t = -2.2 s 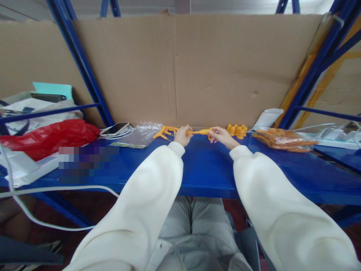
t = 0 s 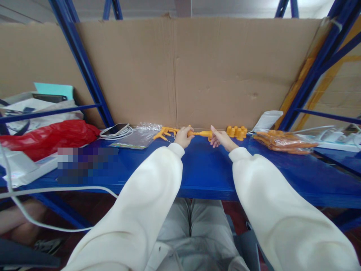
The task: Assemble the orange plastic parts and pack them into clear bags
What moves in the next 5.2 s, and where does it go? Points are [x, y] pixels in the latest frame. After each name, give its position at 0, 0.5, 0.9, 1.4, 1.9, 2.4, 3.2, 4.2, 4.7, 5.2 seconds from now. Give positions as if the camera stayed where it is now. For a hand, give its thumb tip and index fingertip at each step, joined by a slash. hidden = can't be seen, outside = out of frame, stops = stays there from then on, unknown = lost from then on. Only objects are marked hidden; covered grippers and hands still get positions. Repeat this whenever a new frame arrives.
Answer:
orange T-shaped plastic stem: [195, 133] [194, 133] [194, 133] [202, 125] [204, 131] stops
orange plastic sleeve: [206, 134] [204, 133] [204, 133] [213, 127] [208, 136] stops
orange T-shaped plastic stem: hidden hidden hidden [186, 132] [186, 132] [186, 132] [194, 136] [196, 138] [190, 143] [193, 142]
left hand: [191, 136]/[193, 132] [190, 135]/[192, 132] [190, 136]/[191, 132] [191, 140]/[193, 134] [193, 143]/[190, 141] [189, 142]/[186, 140] [195, 145]/[199, 145] [182, 141]/[186, 136] [184, 143]/[190, 139] [187, 145]/[188, 142]
right hand: [208, 125]/[208, 136] [206, 130]/[206, 132] [206, 131]/[206, 130] [210, 129]/[212, 124] [208, 137]/[205, 133] [207, 138]/[203, 137] [208, 140]/[203, 138] [195, 149]/[194, 148] [198, 145]/[198, 148] [203, 138]/[200, 138]

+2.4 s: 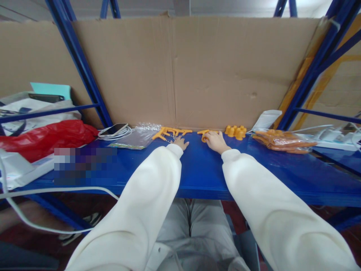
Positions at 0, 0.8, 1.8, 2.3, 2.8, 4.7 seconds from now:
orange T-shaped plastic stem: [185, 132] [193, 136] [195, 138] [190, 143] [192, 141] [191, 136]
left hand: [188, 142]/[186, 140] [194, 145]/[198, 145] [181, 141]/[185, 136] [183, 143]/[189, 138] [187, 145]/[187, 142] [186, 140]/[187, 134]
right hand: [206, 138]/[202, 137] [207, 140]/[202, 137] [194, 149]/[193, 148] [197, 145]/[197, 148] [202, 138]/[199, 138] [219, 140]/[220, 139]

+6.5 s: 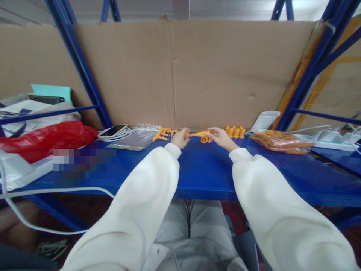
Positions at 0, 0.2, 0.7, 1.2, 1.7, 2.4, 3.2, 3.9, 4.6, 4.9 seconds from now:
orange T-shaped plastic stem: [192, 135] [192, 135] [192, 135] [193, 135] [193, 135] [193, 135] [193, 135] [193, 135] [209, 121] [215, 125]
orange plastic sleeve: [204, 133] [203, 133] [204, 133] [205, 133] [204, 134] [205, 134] [204, 134] [206, 134] [221, 124] [223, 130]
right hand: [204, 134]/[205, 131] [204, 130]/[205, 133] [204, 129]/[210, 138] [204, 132]/[205, 137] [204, 130]/[207, 137] [205, 130]/[209, 139] [204, 131]/[209, 138] [206, 127]/[210, 138] [215, 126]/[219, 121] [220, 132]/[219, 125]

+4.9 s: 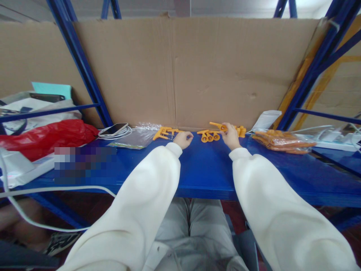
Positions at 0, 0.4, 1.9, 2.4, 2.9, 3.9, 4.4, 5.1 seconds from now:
orange T-shaped plastic stem: [215, 124] [218, 132] stops
orange plastic sleeve: [224, 129] [222, 135] [218, 140] stops
orange T-shaped plastic stem: [159, 134] [159, 134] [161, 138] [183, 131] [187, 137] [188, 133] [190, 134] [192, 135]
orange plastic sleeve: hidden hidden hidden hidden hidden hidden [242, 133] [250, 121]
left hand: [191, 138]/[193, 138] [191, 140]/[194, 141] [173, 141]/[175, 138] [181, 135]/[183, 133] [188, 139]/[187, 138] [186, 138]/[186, 137] [189, 139]/[187, 138] [190, 140]/[189, 138]
right hand: [221, 132]/[220, 125] [220, 139]/[218, 133] unknown

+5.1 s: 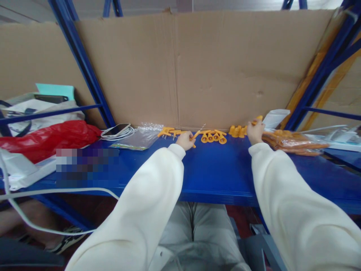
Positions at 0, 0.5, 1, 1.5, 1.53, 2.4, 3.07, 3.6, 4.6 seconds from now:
orange plastic sleeve: [257, 120] [227, 124] [219, 132] [218, 131] [218, 131] [210, 133] stops
left hand: [194, 140]/[192, 139] [193, 142]/[193, 140] [195, 143]/[195, 141] [194, 143]/[194, 141] [194, 143]/[194, 141] [194, 142]/[195, 141] [195, 142]/[196, 141] [194, 146]/[194, 140] [193, 138]/[195, 132]
right hand: [249, 123]/[252, 120] [227, 128]/[223, 121] [220, 136]/[213, 129] [219, 134]/[214, 127] [220, 134]/[214, 127] [212, 136]/[210, 125] [208, 131]/[212, 134] [209, 135]/[209, 126] [212, 128]/[216, 138]

